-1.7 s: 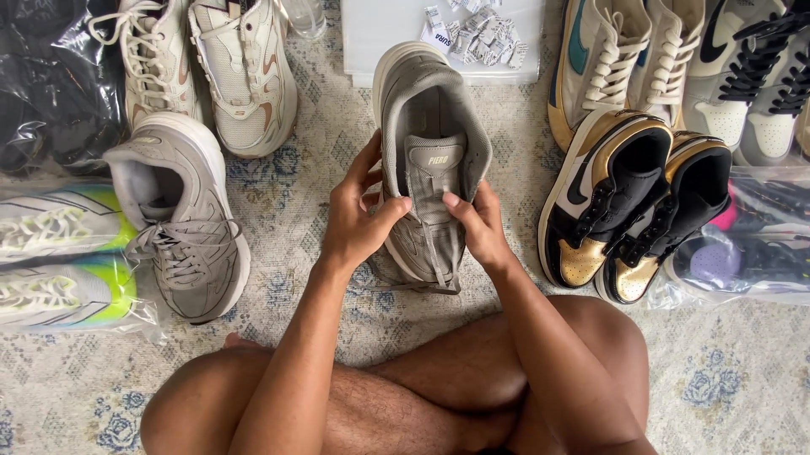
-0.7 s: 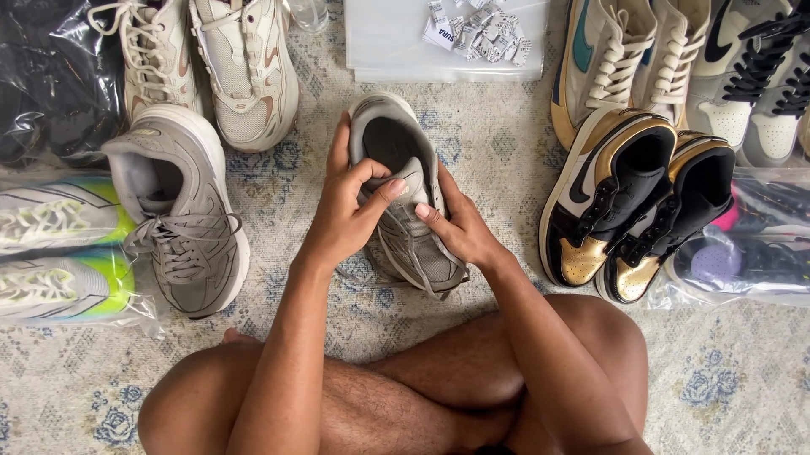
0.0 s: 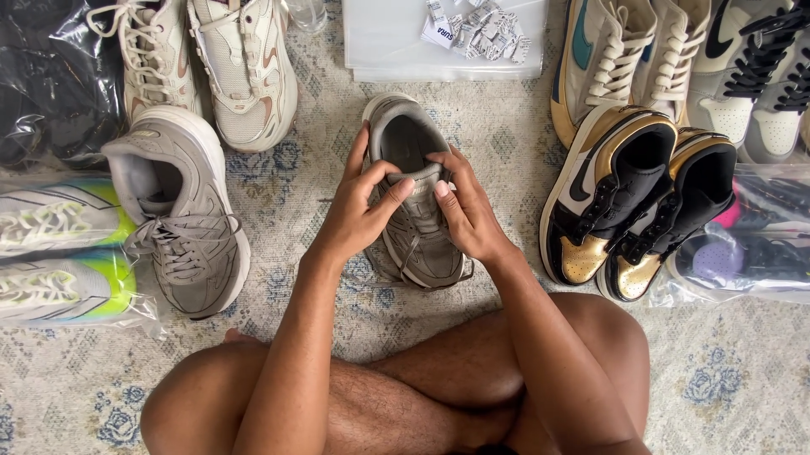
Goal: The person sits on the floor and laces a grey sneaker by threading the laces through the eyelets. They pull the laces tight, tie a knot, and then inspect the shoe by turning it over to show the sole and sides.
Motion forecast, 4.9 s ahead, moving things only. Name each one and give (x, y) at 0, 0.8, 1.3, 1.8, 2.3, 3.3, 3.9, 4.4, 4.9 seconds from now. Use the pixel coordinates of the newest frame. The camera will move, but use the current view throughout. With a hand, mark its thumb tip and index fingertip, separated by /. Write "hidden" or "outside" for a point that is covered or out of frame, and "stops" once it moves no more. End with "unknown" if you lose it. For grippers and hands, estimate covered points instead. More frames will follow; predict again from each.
grey shoelace: (420, 233) (420, 233) (420, 233) (420, 233) (426, 249) (456, 226) (426, 236) (444, 233) (454, 211)
left hand: (410, 183)/(402, 184) (419, 181)/(404, 184) (410, 175)/(397, 190) (403, 179)/(381, 187) (405, 251)/(404, 262) (328, 178)/(350, 195) (396, 246)/(387, 239) (403, 238)/(399, 250) (455, 261)/(449, 206)
right hand: (444, 184)/(430, 155) (462, 166)/(454, 177) (459, 166)/(450, 164) (460, 171)/(467, 175) (444, 263)/(447, 267) (676, 244)/(649, 247) (440, 234)/(463, 234) (478, 249)/(479, 259) (475, 224)/(459, 239)

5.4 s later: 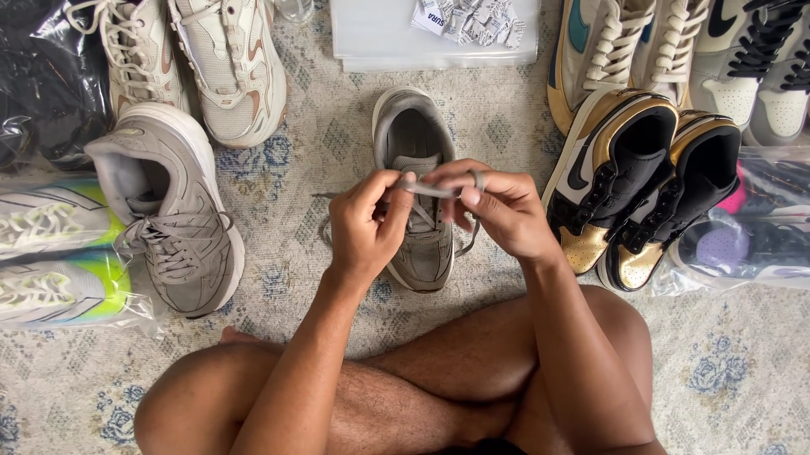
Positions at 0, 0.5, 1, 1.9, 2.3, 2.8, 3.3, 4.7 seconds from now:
grey shoelace: (430, 191) (385, 169) (379, 152) (383, 198) (396, 209) (399, 204) (412, 202) (415, 204)
left hand: (409, 178)/(413, 190) (269, 140)/(345, 159) (267, 133)/(339, 148) (369, 164)/(338, 139) (410, 234)/(391, 238) (407, 223)/(396, 225) (417, 214)/(415, 212) (446, 232)/(422, 217)
right hand: (471, 191)/(443, 187) (504, 176)/(511, 201) (532, 145)/(525, 153) (449, 185)/(460, 171) (433, 229)/(437, 224) (424, 225)/(428, 214) (428, 217)/(430, 212) (447, 219)/(444, 213)

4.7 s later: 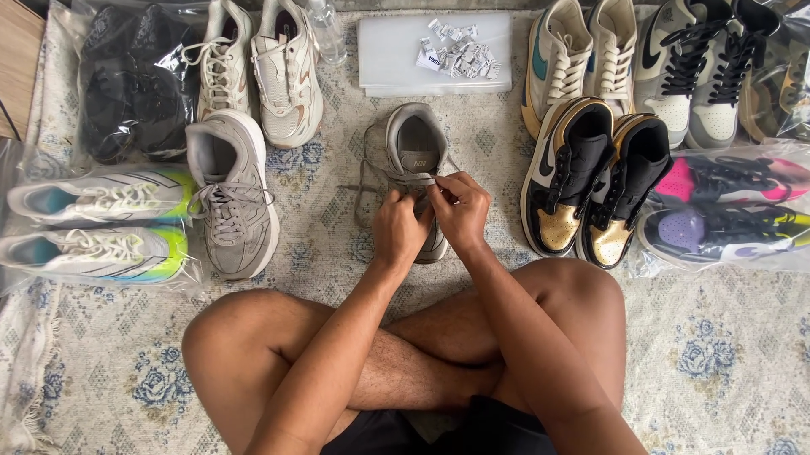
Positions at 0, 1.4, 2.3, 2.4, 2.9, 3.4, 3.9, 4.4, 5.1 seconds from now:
grey sneaker: (416, 181) (416, 181) (416, 181) (416, 181) (417, 184) (415, 182) (414, 176) (414, 176) (406, 156)
grey shoelace: (413, 181) (417, 183) (420, 182) (420, 181) (413, 179) (411, 171) (448, 177) (462, 189) (442, 181)
left hand: (436, 206)/(419, 199) (422, 205)/(427, 180) (427, 198)/(428, 192) (427, 194)/(424, 187) (432, 206)/(422, 199) (430, 206)/(421, 217) (427, 218)/(416, 229) (418, 217)/(413, 223) (416, 180)/(422, 178)
right hand: (435, 184)/(433, 179) (426, 200)/(422, 202) (422, 199)/(428, 217) (424, 195)/(428, 212) (431, 179)/(431, 189) (431, 170)/(427, 177) (476, 140)/(464, 155) (505, 144)/(509, 162) (478, 138)/(478, 162)

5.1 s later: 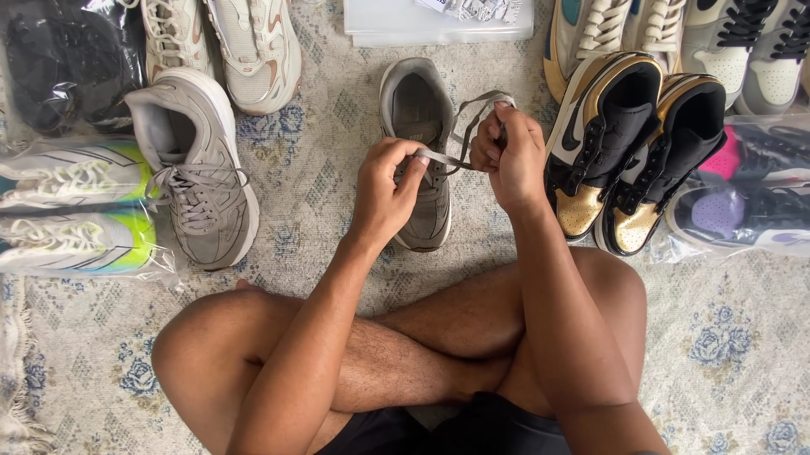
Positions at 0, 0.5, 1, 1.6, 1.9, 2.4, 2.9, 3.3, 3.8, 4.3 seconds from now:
grey shoelace: (453, 159) (441, 166) (432, 150) (413, 117) (414, 130) (428, 128) (403, 114) (386, 119) (375, 116) (369, 122)
left hand: (421, 157)/(429, 154) (440, 173)/(434, 169) (401, 139)/(400, 137) (402, 132)/(408, 142) (403, 155)/(398, 171) (382, 142)/(379, 163) (304, 119)/(326, 131) (303, 126)/(322, 118) (271, 119)/(293, 89) (296, 104)/(300, 108)
right hand: (502, 103)/(499, 135) (486, 110)/(484, 141) (497, 105)/(485, 133) (419, 190)/(407, 131) (423, 157)/(455, 108) (521, 118)/(536, 147) (518, 107)/(532, 143) (489, 114)/(486, 151) (469, 121)/(476, 157) (458, 131)/(468, 167)

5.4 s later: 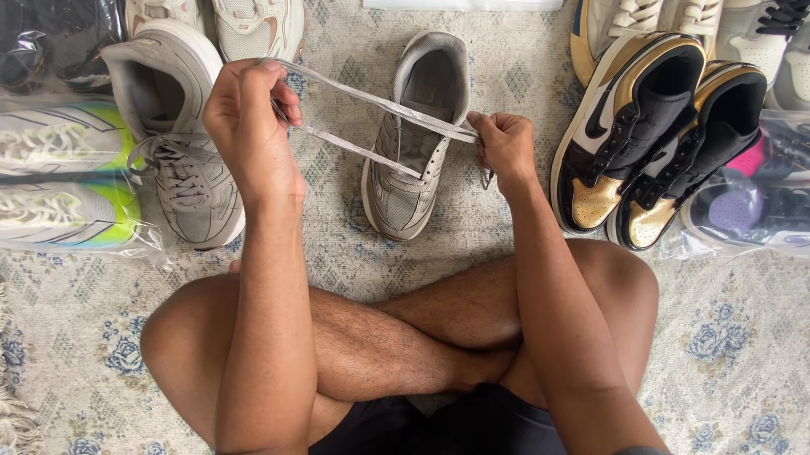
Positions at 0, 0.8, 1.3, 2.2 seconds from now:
grey shoelace: (373, 101) (451, 123) (473, 114) (490, 142)
left hand: (269, 72)/(277, 75) (459, 147)/(464, 155) (373, 166)/(375, 156) (398, 182)/(388, 190)
right hand: (474, 115)/(483, 139) (411, 183)/(432, 170) (495, 107)/(482, 134) (414, 171)/(413, 170)

